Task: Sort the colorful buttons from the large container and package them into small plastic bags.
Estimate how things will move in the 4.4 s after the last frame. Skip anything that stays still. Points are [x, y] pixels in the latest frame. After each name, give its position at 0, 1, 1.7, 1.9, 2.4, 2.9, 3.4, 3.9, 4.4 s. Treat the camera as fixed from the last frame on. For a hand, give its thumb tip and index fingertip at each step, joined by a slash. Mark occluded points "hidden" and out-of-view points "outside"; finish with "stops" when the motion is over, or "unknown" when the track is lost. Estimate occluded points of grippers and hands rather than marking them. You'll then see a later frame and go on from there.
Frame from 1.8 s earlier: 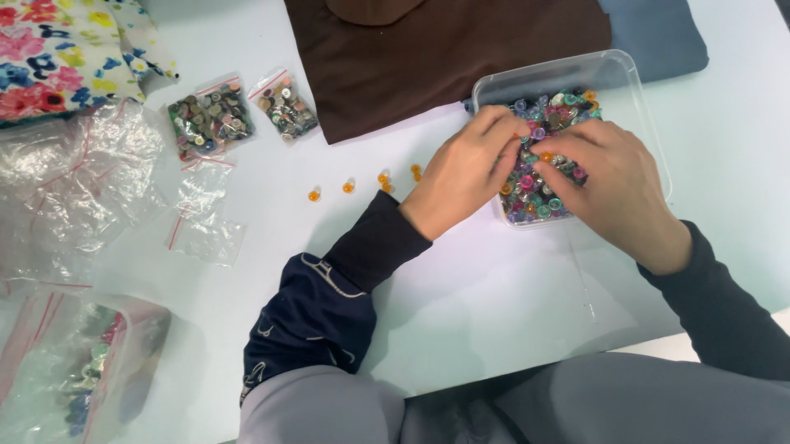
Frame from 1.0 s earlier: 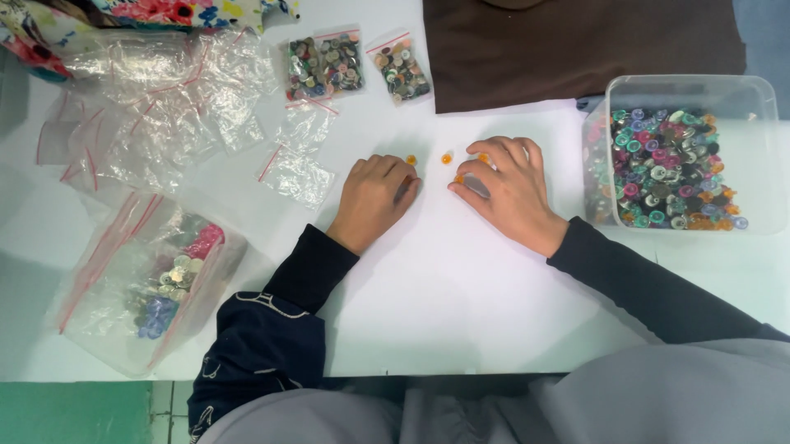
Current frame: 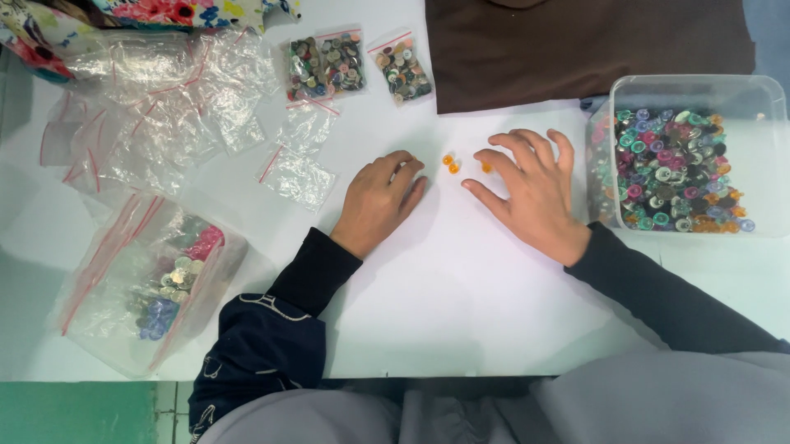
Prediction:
orange button: hidden hidden hidden hidden hidden [447, 175] [372, 175] stops
orange button: hidden hidden hidden hidden hidden [394, 161] [378, 169] [364, 176] [364, 176]
left hand: [421, 178]/[420, 165] [585, 190]/[608, 198] [613, 154]/[640, 162] [639, 161]/[650, 167] [619, 155]/[641, 142] [398, 168]/[392, 157] [369, 181]/[364, 174] [367, 178]/[358, 172] [322, 168]/[324, 154]
right hand: [467, 180]/[480, 158] [651, 210]/[647, 189] [658, 197]/[661, 187] [657, 198]/[655, 191] [690, 162]/[681, 154] [454, 177]/[451, 170] [380, 174]/[377, 169] [380, 174]/[370, 154] [391, 164]/[383, 151]

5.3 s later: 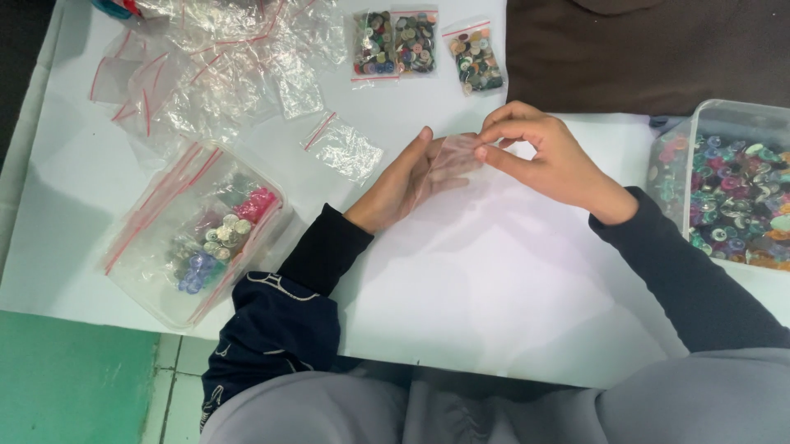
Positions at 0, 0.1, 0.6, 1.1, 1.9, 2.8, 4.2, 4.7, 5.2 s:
small clear zip bag: [449, 164] [448, 175] [446, 159] [451, 165] [457, 171] [456, 177] [412, 130] [410, 131] [416, 138]
left hand: [426, 124]/[481, 138] [433, 131]/[487, 149] [429, 120]/[483, 139] [432, 132]/[490, 145] [440, 138]/[493, 161] [451, 146]/[484, 145] [396, 89]/[435, 107] [396, 93]/[437, 112] [398, 103]/[435, 117]
right hand: [478, 155]/[473, 148] [478, 158]/[472, 151] [492, 144]/[484, 123] [491, 143]/[479, 139] [490, 160]/[486, 155] [488, 164]/[485, 173] [440, 181]/[428, 174] [440, 166]/[431, 162] [464, 129]/[452, 111]

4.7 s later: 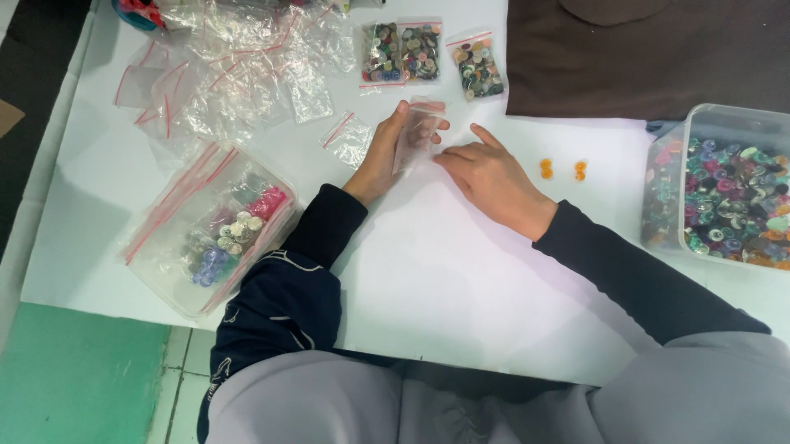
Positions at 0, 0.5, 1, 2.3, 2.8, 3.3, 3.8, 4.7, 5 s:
small clear zip bag: [417, 133] [423, 140] [436, 156] [460, 167] [412, 121] [411, 109] [428, 113] [495, 164] [490, 162]
orange button: hidden [465, 119] [468, 119] [479, 137] [418, 145] [418, 138] [443, 141] [492, 196] [487, 195]
orange button: hidden hidden hidden [406, 158] [406, 158] [454, 139] [513, 115] [556, 153] [493, 207]
left hand: [405, 97]/[443, 115] [407, 107]/[442, 121] [435, 122]/[462, 143] [456, 132]/[472, 151] [388, 79]/[440, 84] [385, 70]/[436, 73] [399, 79]/[449, 83] [492, 127]/[535, 148] [481, 124]/[527, 147]
right hand: [446, 167]/[437, 163] [469, 128]/[457, 112] [467, 129]/[462, 111] [499, 136]/[477, 129] [479, 142]/[463, 139] [418, 170]/[390, 161] [508, 115]/[493, 110] [537, 137]/[522, 134] [547, 115]/[528, 110]

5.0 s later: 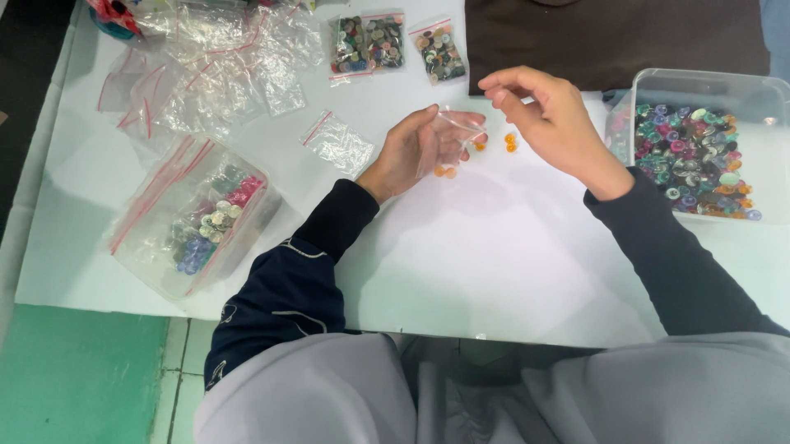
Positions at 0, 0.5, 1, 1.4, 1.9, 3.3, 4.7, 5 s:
small clear zip bag: [451, 141] [425, 131] [404, 133] [399, 147] [401, 149] [433, 145] stops
pair of orange buttons: [510, 142] [510, 142] [510, 142] [510, 142] [510, 142] hidden [486, 103] [463, 123]
pair of orange buttons: [480, 143] [480, 143] [426, 137] [411, 120] [383, 91] [428, 100] hidden hidden
orange button: [451, 173] [431, 159] [413, 159] [408, 174] [409, 176] hidden hidden hidden
orange button: [439, 171] [420, 157] [393, 151] [379, 170] [377, 173] hidden hidden hidden
left hand: [437, 104]/[485, 124] [403, 90]/[448, 113] [379, 94]/[412, 123] [373, 113]/[420, 126] [378, 117]/[426, 126] [418, 108]/[457, 115] [427, 114]/[467, 123] [432, 118]/[464, 126]
right hand: [496, 91]/[480, 88] [480, 144]/[470, 129] [434, 153]/[433, 141] [434, 140]/[437, 135] [407, 104]/[407, 96] [448, 111]/[442, 111] [483, 105]/[479, 97] [449, 126]/[447, 126]

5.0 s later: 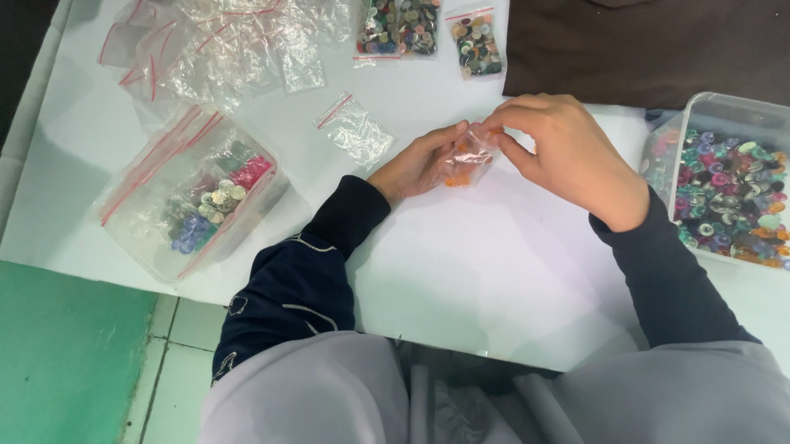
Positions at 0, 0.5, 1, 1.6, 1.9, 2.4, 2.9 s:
small clear zip bag: [467, 155] [465, 150] [472, 154] [464, 148] [464, 149] [463, 152] [452, 136]
pair of orange buttons: [532, 149] [523, 133] [513, 115] hidden hidden hidden hidden
left hand: [468, 122]/[499, 134] [459, 111]/[497, 124] [466, 124]/[494, 132] [452, 105]/[487, 122] [449, 104]/[490, 119] [457, 113]/[491, 123] [429, 97]/[468, 104]
right hand: [489, 136]/[485, 135] [559, 145]/[545, 145] [510, 120]/[502, 113] [555, 152]/[562, 134] [569, 169]/[565, 160] [480, 125]/[472, 122] [467, 151]/[479, 128]

